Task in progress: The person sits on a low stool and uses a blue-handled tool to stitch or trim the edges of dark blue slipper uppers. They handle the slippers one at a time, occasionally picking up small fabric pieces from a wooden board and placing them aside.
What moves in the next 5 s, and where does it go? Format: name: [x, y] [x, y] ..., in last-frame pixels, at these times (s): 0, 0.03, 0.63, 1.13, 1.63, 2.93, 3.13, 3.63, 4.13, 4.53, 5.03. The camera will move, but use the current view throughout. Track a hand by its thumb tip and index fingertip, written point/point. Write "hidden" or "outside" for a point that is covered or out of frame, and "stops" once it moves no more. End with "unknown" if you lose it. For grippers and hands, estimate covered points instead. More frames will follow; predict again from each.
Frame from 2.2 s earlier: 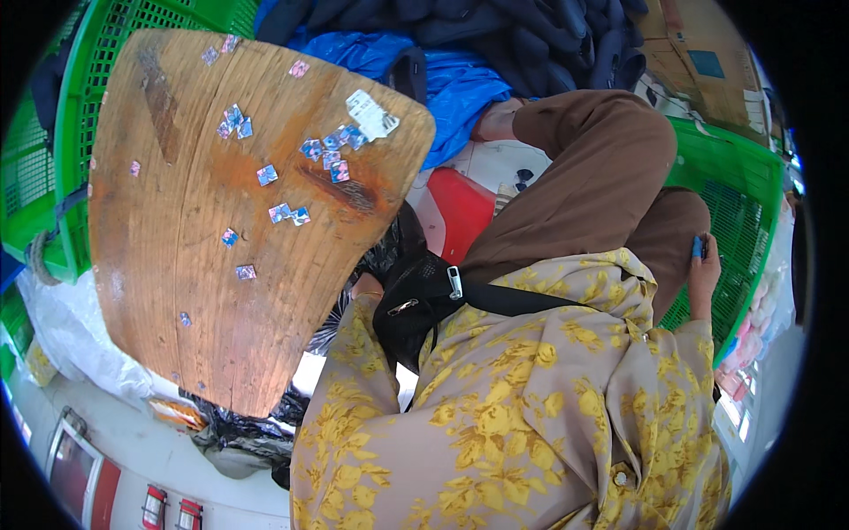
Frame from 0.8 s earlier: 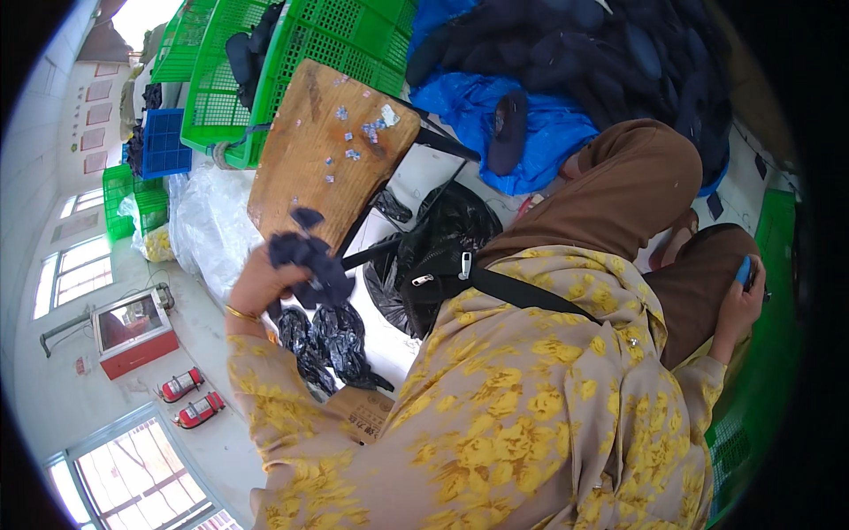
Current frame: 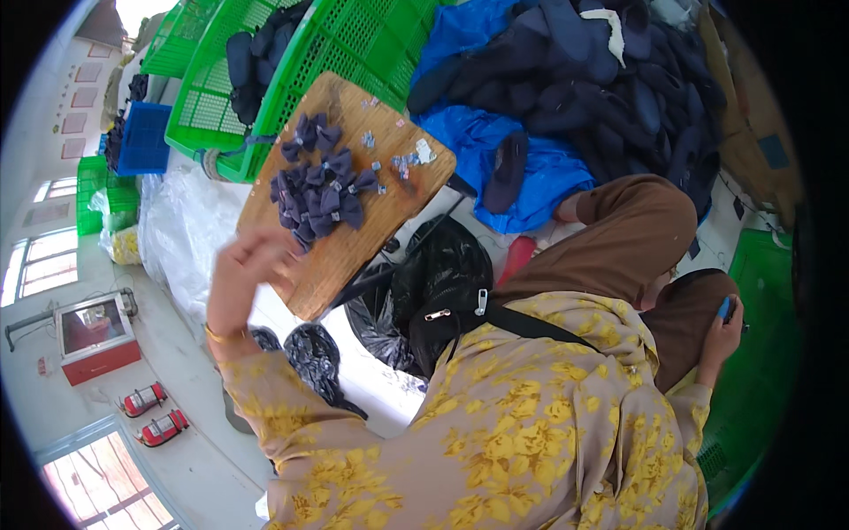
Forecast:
bunch of navy fabric bows: hidden hidden hidden hidden hidden hidden hidden hidden [373, 327] [369, 306] [276, 205]
small dark thread snips: [731, 311] [732, 317] [744, 327] [745, 334] [741, 345] [742, 361] [747, 342] [742, 308] [732, 297] stops
left hand: [293, 250]/[287, 233] [311, 276]/[319, 267] [416, 319]/[413, 319] [438, 323]/[436, 323] [451, 327]/[450, 327] [450, 326]/[448, 326] [439, 326]/[437, 326] [406, 323]/[402, 324] [378, 347]/[367, 327] [359, 335]/[363, 286] [267, 226]/[256, 194]
right hand: [729, 309]/[736, 297] [730, 311]/[737, 299] [740, 319]/[747, 312] [741, 331]/[745, 320] [736, 340]/[741, 332] [737, 352]/[738, 351] [742, 332]/[744, 331] [738, 301]/[741, 292] [729, 294]/[735, 278] stops

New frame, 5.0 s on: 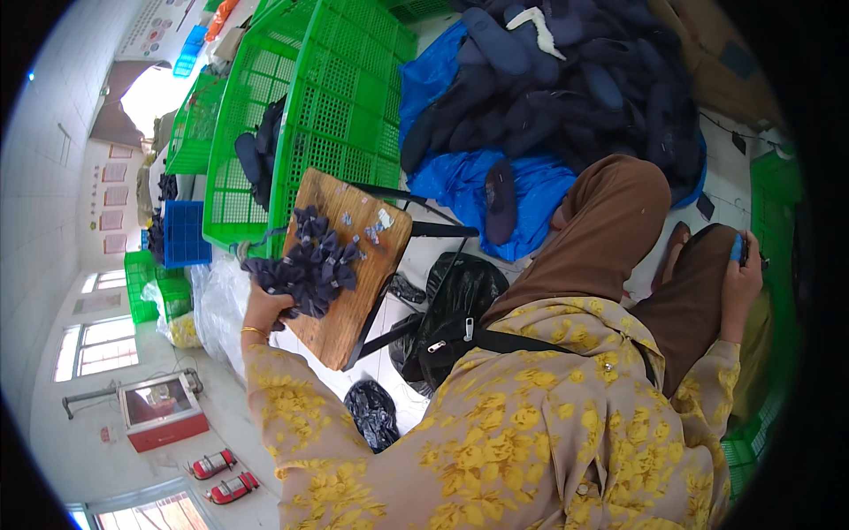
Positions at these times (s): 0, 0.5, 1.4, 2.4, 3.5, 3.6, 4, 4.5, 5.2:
bunch of navy fabric bows: [292, 278] [306, 286] [319, 290] [313, 282] stops
small bunch of navy fabric bows: hidden hidden hidden [272, 255] [641, 244] [639, 256] [652, 358] [639, 342] [635, 339]
small dark thread snips: [744, 250] [745, 246] [747, 239] [744, 236] [688, 335] [687, 341] [716, 311] [702, 315] [720, 327]
left hand: [292, 295]/[280, 271] [288, 278]/[276, 266] [305, 247]/[298, 226] [275, 257]/[267, 247] [635, 249]/[644, 218] [632, 267]/[642, 235] [630, 361]/[651, 358] [625, 352]/[654, 337] [550, 179]/[551, 180]
right hand: [742, 247]/[747, 230] [743, 244]/[747, 226] [744, 244]/[751, 221] [742, 241]/[749, 221] [647, 357]/[652, 338] [649, 360]/[652, 346] [677, 311]/[681, 316] [664, 322]/[666, 327] [706, 312]/[711, 314]

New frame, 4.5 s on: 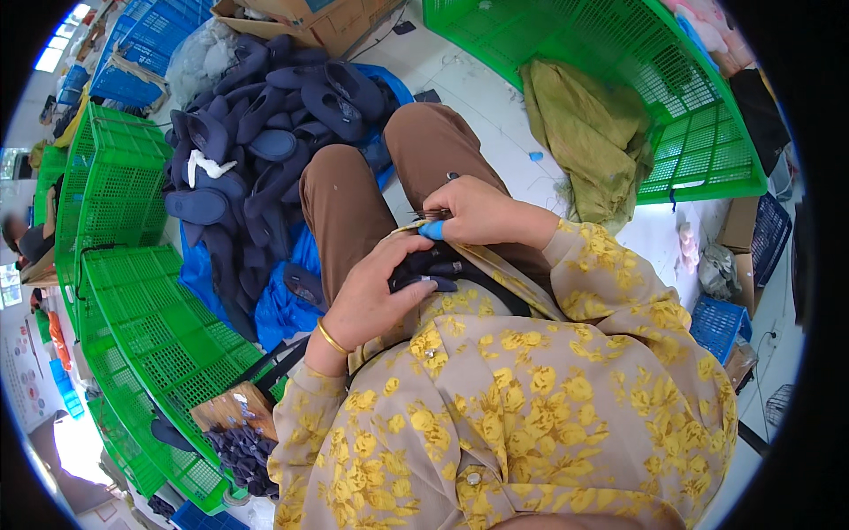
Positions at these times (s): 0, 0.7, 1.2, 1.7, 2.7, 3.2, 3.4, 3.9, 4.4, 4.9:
small dark thread snips: [451, 179] [473, 160] [450, 159] [457, 146] [481, 145] [481, 140] [484, 141] [468, 139] [474, 135] [475, 131]
white cloth scrap: [207, 166] [207, 166] [207, 166] [207, 166] [207, 166] [256, 186] [341, 188] stops
navy slipper: [199, 207] [199, 207] [199, 212] [239, 153] [262, 199] stops
navy slipper: [223, 180] [223, 180] [223, 180] [223, 180] [223, 180] [258, 208] [252, 225] [246, 139] [291, 136] [312, 290]
navy slipper: [206, 135] [206, 135] [206, 135] [206, 135] [206, 135] [206, 135] [206, 135] [221, 112] [284, 99] [303, 287]
navy slipper: hidden [260, 110] [260, 110] [260, 110] [260, 110] [260, 110] [260, 110] [260, 110] [266, 114] [304, 253]
left hand: [427, 288]/[429, 251] [285, 263]/[288, 261] [196, 220]/[191, 239] [251, 194]/[241, 186] [219, 181]/[203, 198] [259, 199]/[239, 210] [244, 210]/[241, 221] [244, 120]/[214, 135] [298, 121]/[277, 123] [319, 292]/[299, 288]
right hand: [432, 229]/[443, 225] [451, 172]/[456, 166] [437, 155]/[437, 154] [443, 147]/[450, 144] [467, 145]/[474, 145] [466, 142]/[474, 143] [470, 142]/[478, 142] [455, 140]/[462, 139] [457, 140]/[469, 140] [461, 133]/[467, 134]

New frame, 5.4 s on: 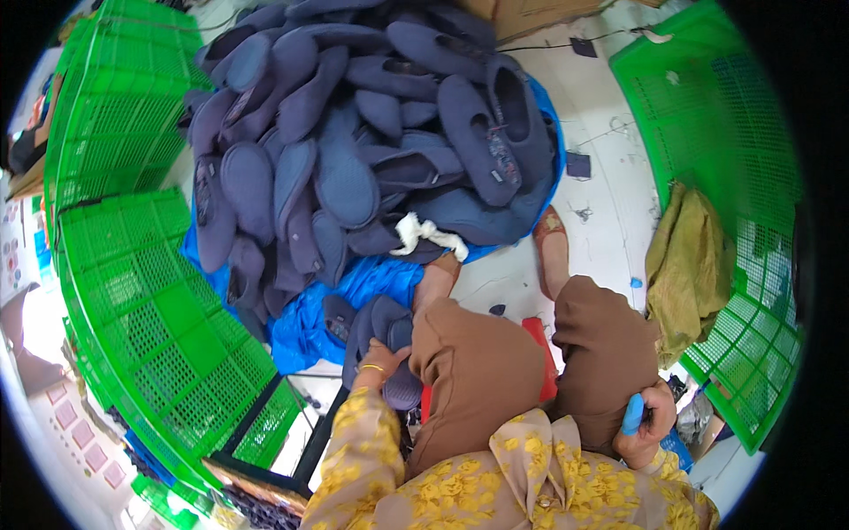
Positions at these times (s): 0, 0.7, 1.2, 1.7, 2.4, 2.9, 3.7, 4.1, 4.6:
small dark thread snips: [646, 416] [651, 431] [655, 430] [658, 426] [661, 413] [661, 401] [648, 412] [650, 418] [652, 424]
navy slipper: [478, 139] [477, 135] [506, 127] [425, 201] [372, 246] [334, 367] [344, 352] hidden hidden
navy slipper: [517, 115] [517, 115] [534, 136] [415, 167] [390, 184] [336, 335] hidden hidden hidden
navy slipper: hidden hidden hidden hidden hidden [414, 233] [428, 229] [425, 226] [484, 254]
left hand: [408, 348]/[372, 343] [465, 124]/[449, 125] [506, 131]/[486, 119] [400, 212]/[403, 162] [375, 254]/[364, 225] [337, 372]/[304, 361] [435, 230]/[418, 236] [404, 235]/[392, 216] [451, 243]/[461, 229]
right hand: [638, 398]/[639, 402] [638, 413]/[640, 414] [637, 416]/[644, 414] [639, 412]/[646, 408] [652, 392]/[650, 394] [646, 382]/[649, 383] [635, 390]/[639, 395] [635, 400]/[640, 398] [634, 407]/[641, 405]

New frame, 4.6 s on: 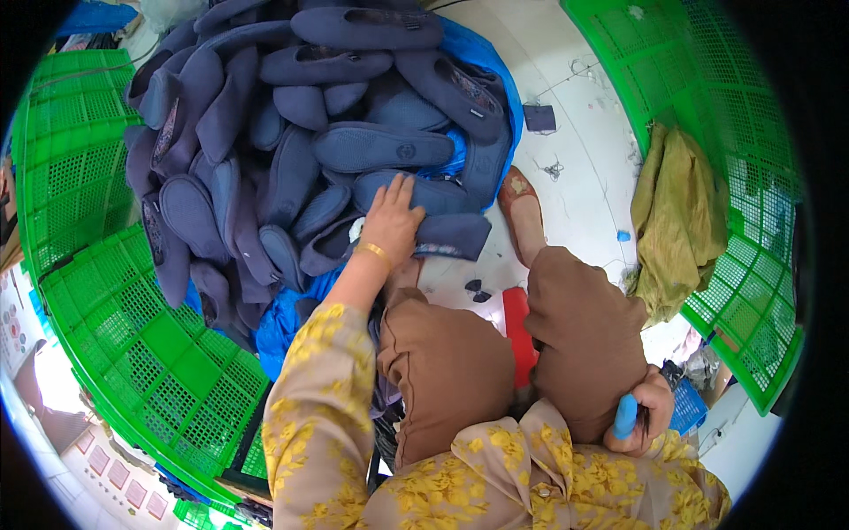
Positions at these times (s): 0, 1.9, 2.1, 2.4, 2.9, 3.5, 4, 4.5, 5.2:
small dark thread snips: [642, 419] [672, 399] [662, 392] [641, 384] [637, 374] [640, 369] [649, 374] [645, 379] [651, 382]
navy slipper: [442, 236] [358, 247] [291, 387] [334, 390] [340, 386] [338, 404] [339, 414] stops
navy slipper: [382, 147] [304, 209] [315, 368] [356, 348] [362, 349] [377, 357] stops
navy slipper: [422, 193] [332, 215] [300, 363] [340, 358] [355, 361] [356, 372] stops
navy slipper: [166, 249] [166, 249] [166, 249] [166, 249] [166, 249] [166, 249] [166, 249] [181, 258] [220, 282]
left hand: [406, 228]/[416, 212] [347, 281]/[312, 258] [310, 393]/[282, 370] [377, 372]/[342, 374] [366, 382]/[353, 375] [349, 379]/[331, 373] [162, 272]/[155, 276] [176, 252]/[177, 250] [212, 266]/[212, 242]
right hand: [621, 399]/[628, 396] [645, 390]/[653, 378] [642, 375]/[644, 373] [622, 362]/[624, 362] [616, 354]/[617, 356] [622, 350]/[623, 354] [634, 352]/[634, 360] [630, 359]/[634, 363] [633, 362]/[637, 364]

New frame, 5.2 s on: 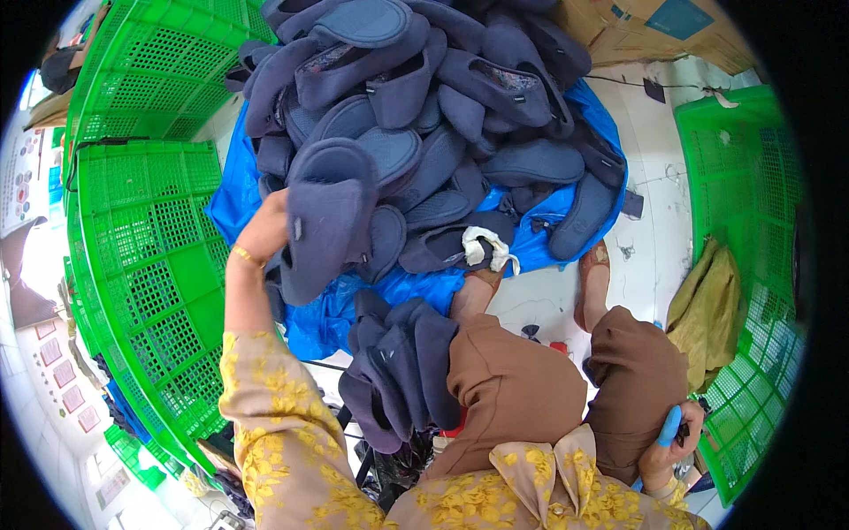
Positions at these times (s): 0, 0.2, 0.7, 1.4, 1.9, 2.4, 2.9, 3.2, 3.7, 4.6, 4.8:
navy fabric bow: hidden hidden hidden hidden hidden hidden hidden hidden hidden [545, 525] outside
small dark thread snips: [682, 432] [682, 431] [681, 432] [682, 430] [673, 417] [655, 420] [668, 411] [686, 434] [632, 503] [604, 507] [619, 525]
navy slipper: [322, 236] [375, 215] [428, 309] [379, 231] [317, 336] [420, 385] [423, 379] hidden hidden hidden hidden
navy slipper: [332, 166] [378, 146] [417, 253] [358, 176] [253, 279] [381, 376] [381, 393] hidden hidden hidden hidden
navy slipper: [389, 154] [394, 135] [404, 233] [347, 177] [237, 291] [360, 372] [354, 400] [405, 470] [544, 528] stops
left hand: [316, 216]/[323, 191] [369, 197]/[366, 177] [415, 287]/[400, 252] [371, 219]/[362, 204] [296, 338]/[294, 317] [395, 387]/[368, 380] [430, 412]/[413, 408] [396, 459]/[390, 468] outside/[553, 519] outside outside
right hand: [673, 414]/[673, 418] [674, 414]/[673, 417] [673, 417]/[674, 418] [675, 412]/[673, 415] [663, 399]/[663, 404] [648, 406]/[649, 409] [655, 404]/[653, 406] [675, 424]/[672, 426] [607, 508]/[615, 500] [557, 526]/[559, 523] outside

